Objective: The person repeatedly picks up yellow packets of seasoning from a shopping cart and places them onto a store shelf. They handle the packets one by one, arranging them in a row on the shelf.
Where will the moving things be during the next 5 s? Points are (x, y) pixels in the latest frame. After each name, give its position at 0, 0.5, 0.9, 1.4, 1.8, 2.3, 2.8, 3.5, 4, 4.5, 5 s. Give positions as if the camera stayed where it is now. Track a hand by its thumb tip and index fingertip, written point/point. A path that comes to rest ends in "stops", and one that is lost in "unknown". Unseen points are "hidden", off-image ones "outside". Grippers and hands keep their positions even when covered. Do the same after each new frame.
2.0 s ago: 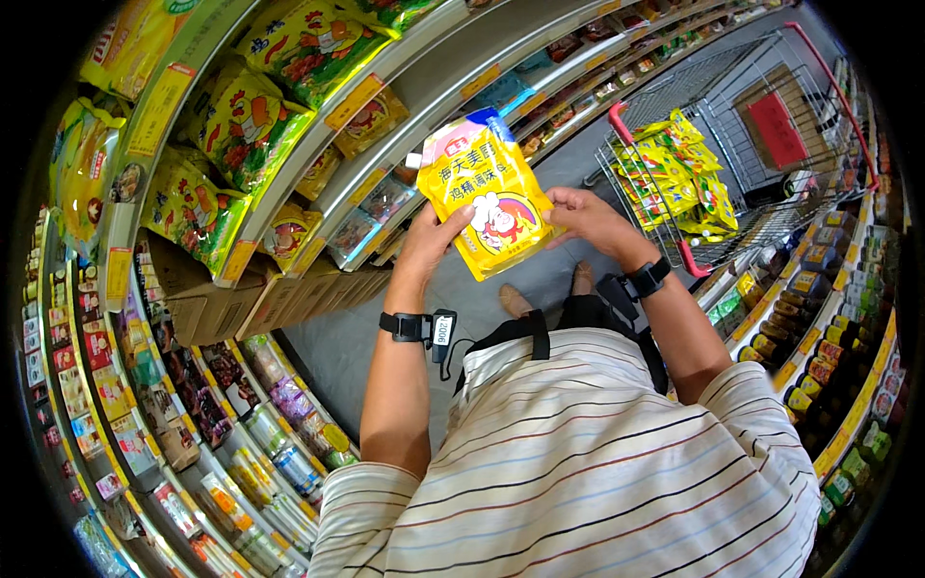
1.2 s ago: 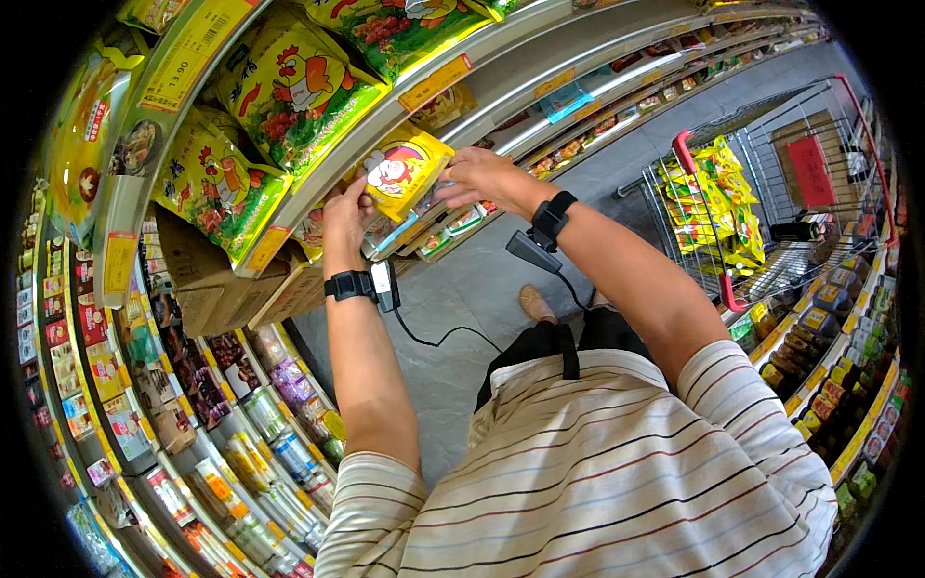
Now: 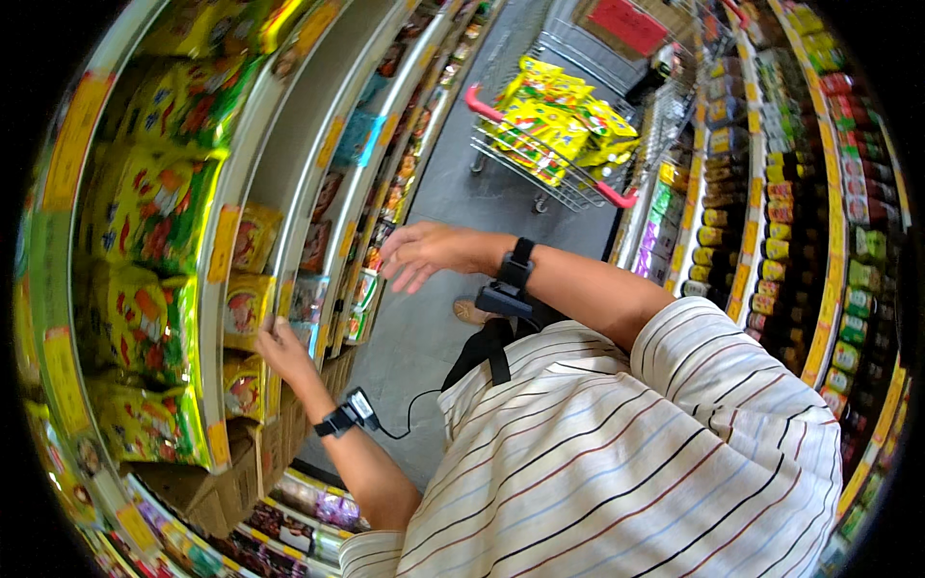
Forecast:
left hand: (279, 317)/(266, 317) (425, 223)/(417, 219) (521, 132)/(509, 129) (449, 144)/(439, 149) (470, 136)/(466, 144) (433, 140)/(432, 150) (428, 168)/(426, 178) (466, 186)/(467, 192) (455, 165)/(455, 177) (450, 154)/(450, 165) (455, 186)/(454, 198)
right hand: (392, 256)/(383, 258) (636, 122)/(622, 121) (667, 118)/(657, 118) (669, 132)/(670, 137) (673, 135)/(677, 137) (676, 128)/(682, 131) (676, 124)/(683, 126) (674, 118)/(678, 121) (659, 110)/(656, 111) (620, 41)/(612, 44) (520, 75)/(520, 85)

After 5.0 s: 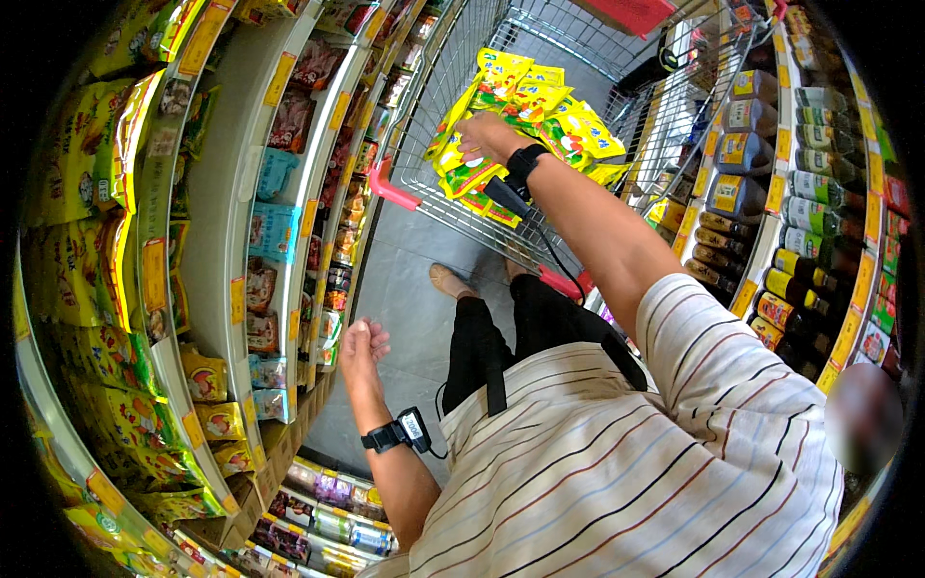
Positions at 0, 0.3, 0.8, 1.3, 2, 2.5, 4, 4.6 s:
yellow and green spouted seasoning pouch: (461, 156) (457, 154) (464, 137) (486, 127) (402, 238) (388, 263) (328, 294) (289, 306)
left hand: (361, 323)/(368, 319) (365, 341)/(372, 338) (366, 322)/(374, 320) (388, 225)/(405, 206) (369, 295)/(354, 254) (361, 318)/(348, 277) (325, 328)/(320, 316) (293, 330)/(299, 321)
right hand: (452, 124)/(456, 132) (436, 138)/(443, 153) (467, 120)/(464, 122) (579, 142)/(535, 112) (499, 217)/(452, 211) (487, 248)/(441, 241) (386, 289)/(365, 280) (333, 296)/(317, 291)

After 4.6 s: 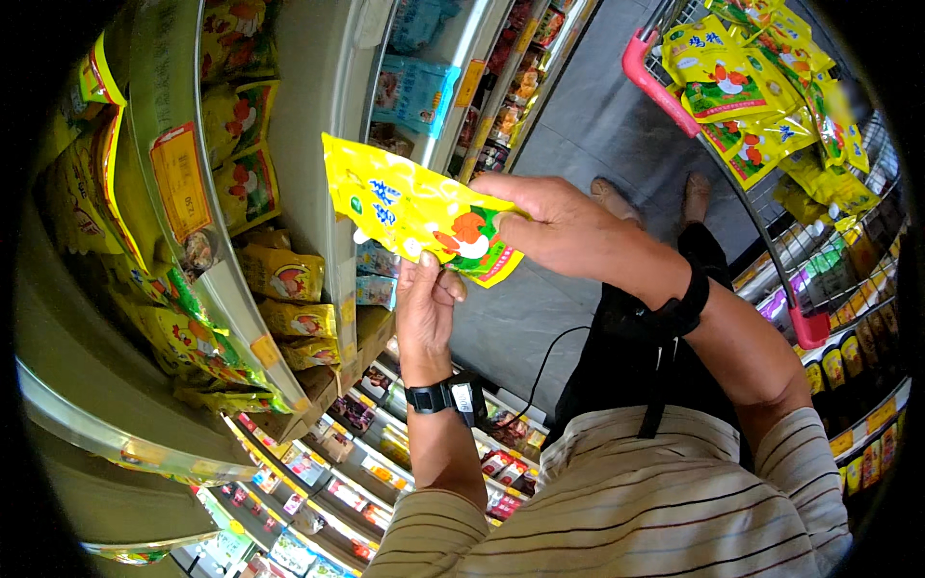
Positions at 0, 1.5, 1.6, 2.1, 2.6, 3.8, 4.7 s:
yellow and green spouted seasoning pouch: (422, 214) (511, 212) (512, 210) (519, 223) (534, 224) (536, 234) (519, 224)
yellow and green seasoning pouch: (246, 188) (262, 184) (264, 177) (274, 182) (287, 221) (278, 212) (293, 164)
left hand: (421, 249)/(433, 233) (267, 210)/(283, 203) (269, 205)/(285, 200) (280, 203)/(292, 208) (303, 254)/(301, 238) (290, 244)/(290, 233) (307, 197)/(292, 192)
right hand: (498, 226)/(472, 209) (545, 245)/(523, 223) (547, 243)/(525, 218) (553, 257)/(537, 227) (578, 254)/(557, 221) (576, 261)/(559, 227) (552, 249)/(540, 222)

